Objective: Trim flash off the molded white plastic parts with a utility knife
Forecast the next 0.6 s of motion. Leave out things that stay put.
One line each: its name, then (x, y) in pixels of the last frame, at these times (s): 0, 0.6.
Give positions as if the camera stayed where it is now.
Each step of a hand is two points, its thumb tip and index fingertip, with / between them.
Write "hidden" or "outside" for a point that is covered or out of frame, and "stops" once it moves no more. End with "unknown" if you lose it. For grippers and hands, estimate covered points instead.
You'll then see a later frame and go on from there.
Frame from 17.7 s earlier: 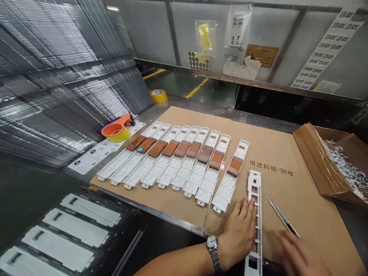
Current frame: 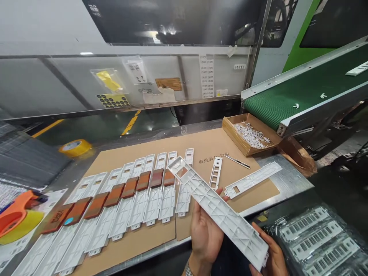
long white ribbed plastic panel: (219, 211) (211, 205)
left hand: (199, 199)/(211, 188) (190, 201)/(201, 184)

